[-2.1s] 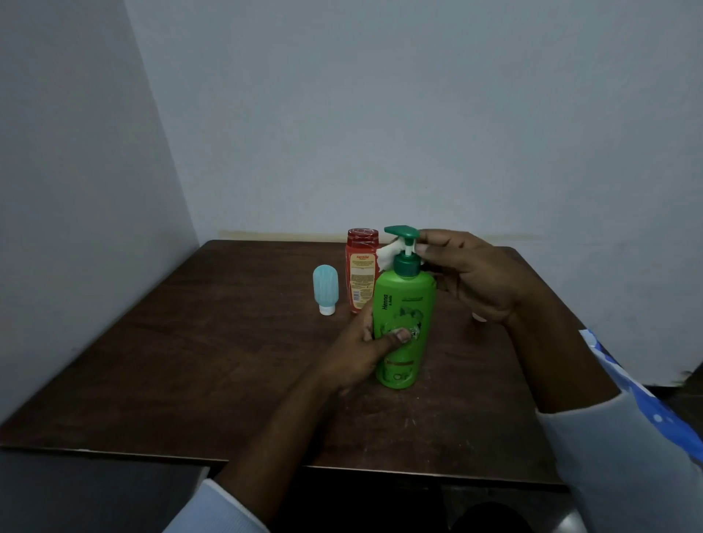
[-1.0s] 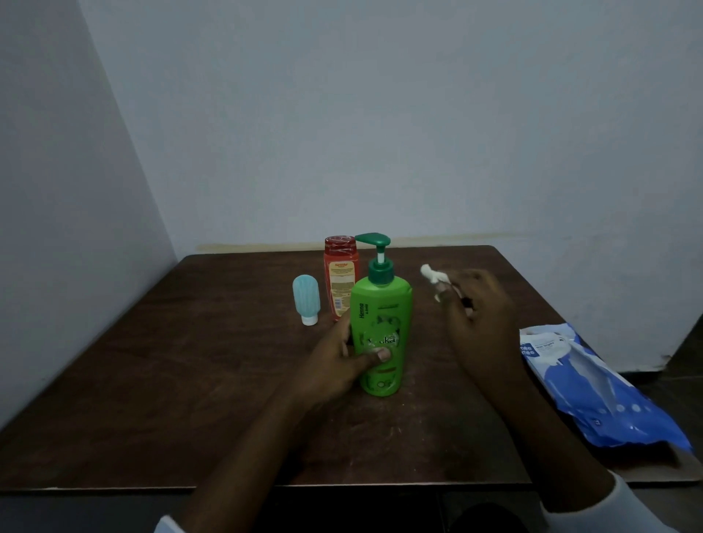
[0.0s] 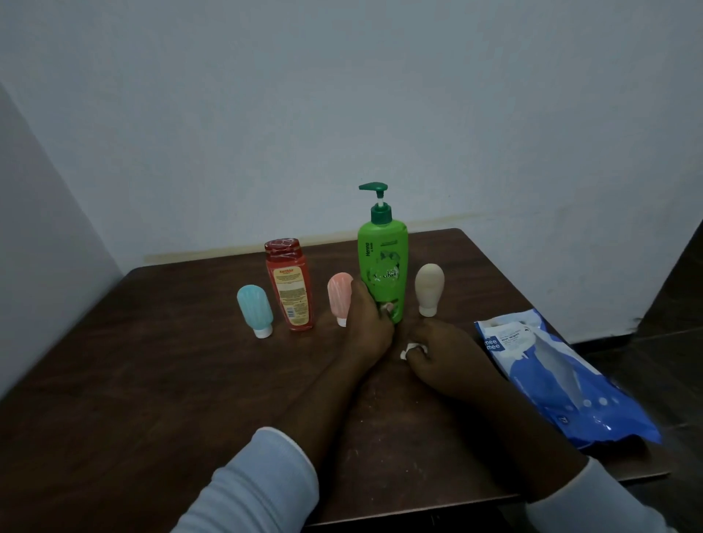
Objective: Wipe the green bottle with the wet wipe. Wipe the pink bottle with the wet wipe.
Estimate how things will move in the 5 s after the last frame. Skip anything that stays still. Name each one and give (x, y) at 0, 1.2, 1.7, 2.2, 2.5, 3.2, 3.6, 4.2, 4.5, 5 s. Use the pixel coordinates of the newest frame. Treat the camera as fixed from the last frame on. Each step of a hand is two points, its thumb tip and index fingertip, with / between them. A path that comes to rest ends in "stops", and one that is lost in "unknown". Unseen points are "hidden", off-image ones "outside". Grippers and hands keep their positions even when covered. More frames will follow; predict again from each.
white wet wipe: (412, 351) (403, 339) (400, 338) (400, 324) (347, 347) (316, 373) (325, 379) (309, 376) (308, 372) (317, 388)
small pink bottle with white cap: (341, 298) (344, 299) (345, 296) (330, 355) (327, 404) (321, 384) stops
left hand: (383, 309)/(375, 289) (351, 327)/(343, 331) (354, 322)/(341, 326) (318, 376)/(299, 364) (294, 381)/(302, 374) (288, 375)/(303, 351) (288, 379)/(303, 356) (290, 379)/(304, 356) (288, 379)/(303, 356) (287, 384)/(302, 359)
right hand: (414, 349)/(416, 353) (413, 340)/(406, 339) (412, 340)/(398, 336) (416, 333)/(404, 327) (371, 351)/(351, 337) (342, 382)/(323, 374) (339, 385)/(323, 376) (329, 381)/(315, 374) (320, 377)/(311, 368) (331, 387)/(315, 382)

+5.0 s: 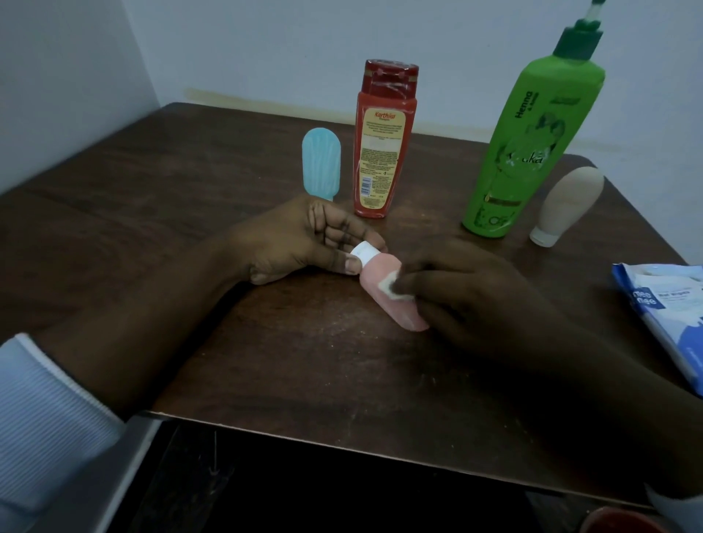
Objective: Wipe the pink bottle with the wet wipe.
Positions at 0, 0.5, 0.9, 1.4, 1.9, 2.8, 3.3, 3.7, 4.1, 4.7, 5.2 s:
white wet wipe: (391, 285) (402, 271) (411, 291) (390, 306) (415, 324) (427, 295) (429, 330) (379, 292) (390, 285) (407, 245) (405, 253)
small pink bottle with white cap: (392, 289) (394, 287) (393, 285) (388, 282) (392, 283) (399, 287) (398, 283) (387, 280) (396, 288) (410, 291) (414, 290)
left hand: (349, 270)/(373, 246) (353, 267)/(377, 243) (351, 261)/(378, 240) (354, 264)/(379, 242) (352, 265)/(377, 243) (353, 266)/(378, 244) (357, 262)/(380, 240) (357, 263)/(379, 242) (357, 263)/(379, 243) (360, 274)/(379, 245) (365, 278)/(384, 239)
right hand: (412, 289)/(390, 277) (426, 278)/(402, 267) (429, 295)/(408, 283) (409, 307)/(391, 303) (433, 323)/(414, 321) (443, 307)/(426, 297) (442, 321)/(430, 318) (400, 299)/(384, 305) (400, 278)/(377, 274) (428, 239)/(409, 225) (429, 247)/(405, 240)

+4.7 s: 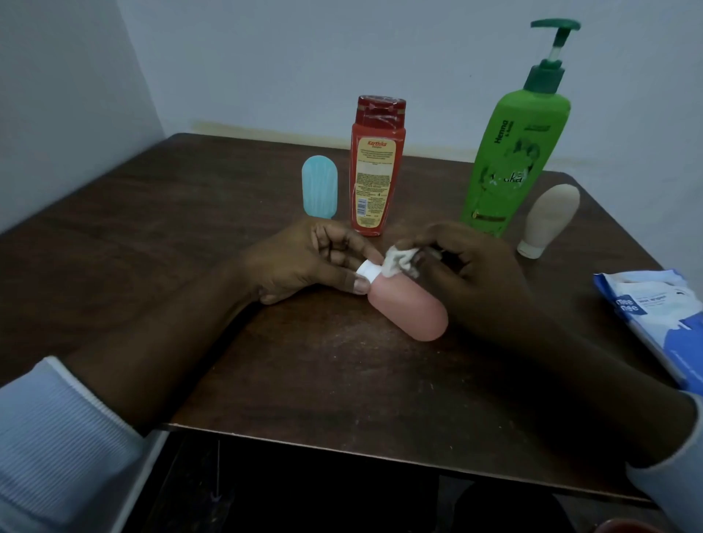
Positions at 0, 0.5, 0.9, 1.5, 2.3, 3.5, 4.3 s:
white wet wipe: (401, 262) (399, 269) (416, 259) (447, 204) (440, 222) (397, 270) (385, 271)
small pink bottle with white cap: (405, 304) (409, 304) (399, 275) (407, 248) (393, 249) (390, 286) (397, 292)
left hand: (358, 290)/(375, 263) (363, 293)/(380, 257) (358, 260)/(370, 230) (376, 292)/(395, 241) (392, 285)/(385, 236) (379, 239)/(378, 260) (363, 272)/(377, 252)
right hand: (420, 255)/(402, 243) (421, 263)/(398, 257) (430, 279)/(414, 247) (454, 230)/(455, 205) (459, 239)/(446, 226) (424, 285)/(403, 271) (413, 288)/(393, 279)

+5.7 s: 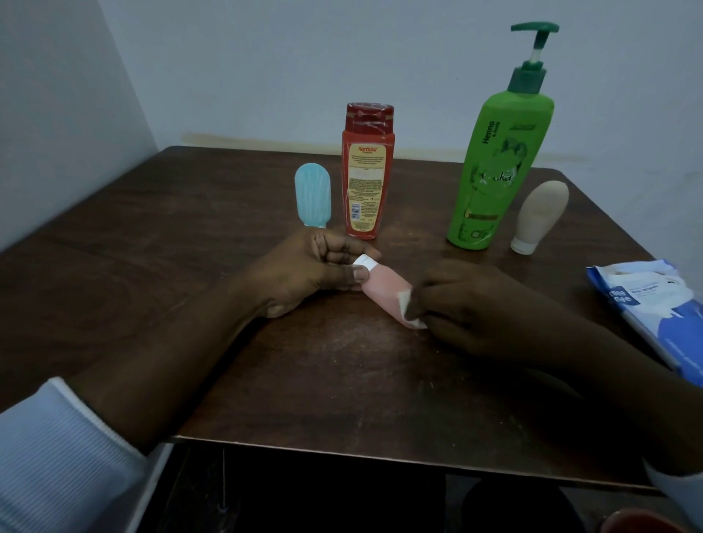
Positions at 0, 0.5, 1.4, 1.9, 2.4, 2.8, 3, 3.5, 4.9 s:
white wet wipe: (408, 307) (421, 303) (415, 320) (392, 268) (397, 267) (417, 333) (421, 258) (407, 258) (403, 224)
small pink bottle with white cap: (389, 291) (394, 292) (388, 294) (402, 307) (405, 304) (397, 299) (409, 303) (407, 297) (397, 262)
left hand: (359, 276)/(375, 255) (360, 274)/(376, 256) (360, 275)/(376, 256) (362, 292)/(383, 265) (367, 281)/(383, 261) (363, 283)/(380, 261) (364, 291)/(381, 263) (367, 279)/(383, 250) (399, 311)/(396, 215)
right hand: (428, 317)/(412, 311) (448, 320)/(441, 320) (422, 326)/(409, 319) (422, 273)/(404, 265) (410, 279)/(393, 274) (429, 318)/(431, 329) (441, 263)/(424, 266) (412, 320)/(392, 252) (428, 262)/(404, 237)

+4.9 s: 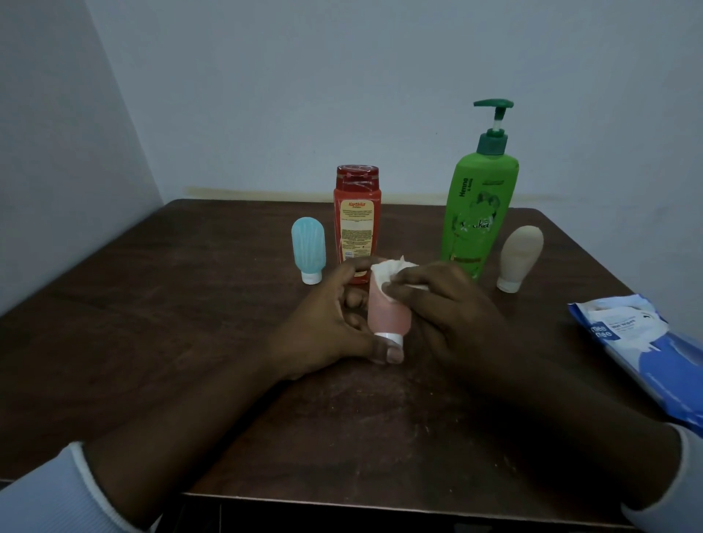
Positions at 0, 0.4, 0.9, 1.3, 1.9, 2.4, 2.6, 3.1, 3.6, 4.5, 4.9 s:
white wet wipe: (392, 273) (426, 244) (386, 292) (379, 299) (399, 287) (394, 285) (382, 301) (405, 310) (413, 290) (392, 299) (384, 296)
small pink bottle with white cap: (389, 308) (382, 279) (378, 287) (370, 278) (365, 278) (363, 276) (359, 278) (362, 278) (347, 267) (359, 287) (358, 285)
left hand: (392, 355)/(385, 264) (377, 327)/(381, 252) (372, 296)/(393, 270) (364, 291)/(379, 264) (359, 289)/(371, 263) (363, 280)/(369, 257) (360, 286)/(365, 255) (360, 289)/(360, 246) (344, 267)/(349, 249) (365, 289)/(367, 266) (368, 292)/(366, 264)
right hand: (417, 306)/(393, 284) (456, 275)/(435, 252) (412, 317)/(387, 297) (405, 318)/(389, 301) (422, 303)/(405, 281) (413, 311)/(395, 281) (407, 321)/(384, 298) (413, 308)/(393, 298) (426, 292)/(409, 278) (409, 316)/(395, 296) (424, 311)/(399, 294)

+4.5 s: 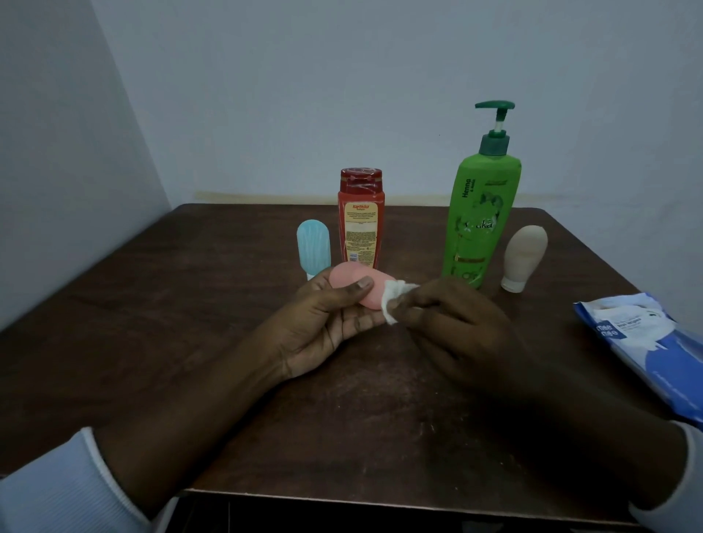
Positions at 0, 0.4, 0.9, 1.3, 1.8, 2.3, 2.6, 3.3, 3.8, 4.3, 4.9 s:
white wet wipe: (395, 298) (387, 296) (380, 300) (408, 288) (402, 319) (401, 279) (397, 300) (409, 296) (390, 367) (469, 305) (485, 298)
small pink bottle with white cap: (364, 287) (362, 285) (364, 285) (370, 285) (368, 273) (363, 277) (362, 270) (361, 280) (375, 282) (411, 287) (419, 285)
left hand: (369, 289)/(371, 266) (372, 292)/(370, 264) (370, 292)/(370, 264) (369, 290)/(368, 260) (364, 282)/(358, 250) (364, 280)/(368, 263) (359, 276)/(361, 255) (365, 288)/(361, 256) (375, 291)/(369, 255) (410, 303)/(405, 263) (428, 321)/(400, 285)
right hand: (413, 315)/(399, 295) (428, 310)/(403, 293) (413, 318)/(391, 301) (429, 296)/(406, 281) (412, 329)/(383, 316) (426, 291)/(416, 277) (416, 301)/(407, 288) (423, 298)/(413, 285) (408, 352)/(392, 346) (468, 304)/(471, 305) (485, 289)/(482, 296)

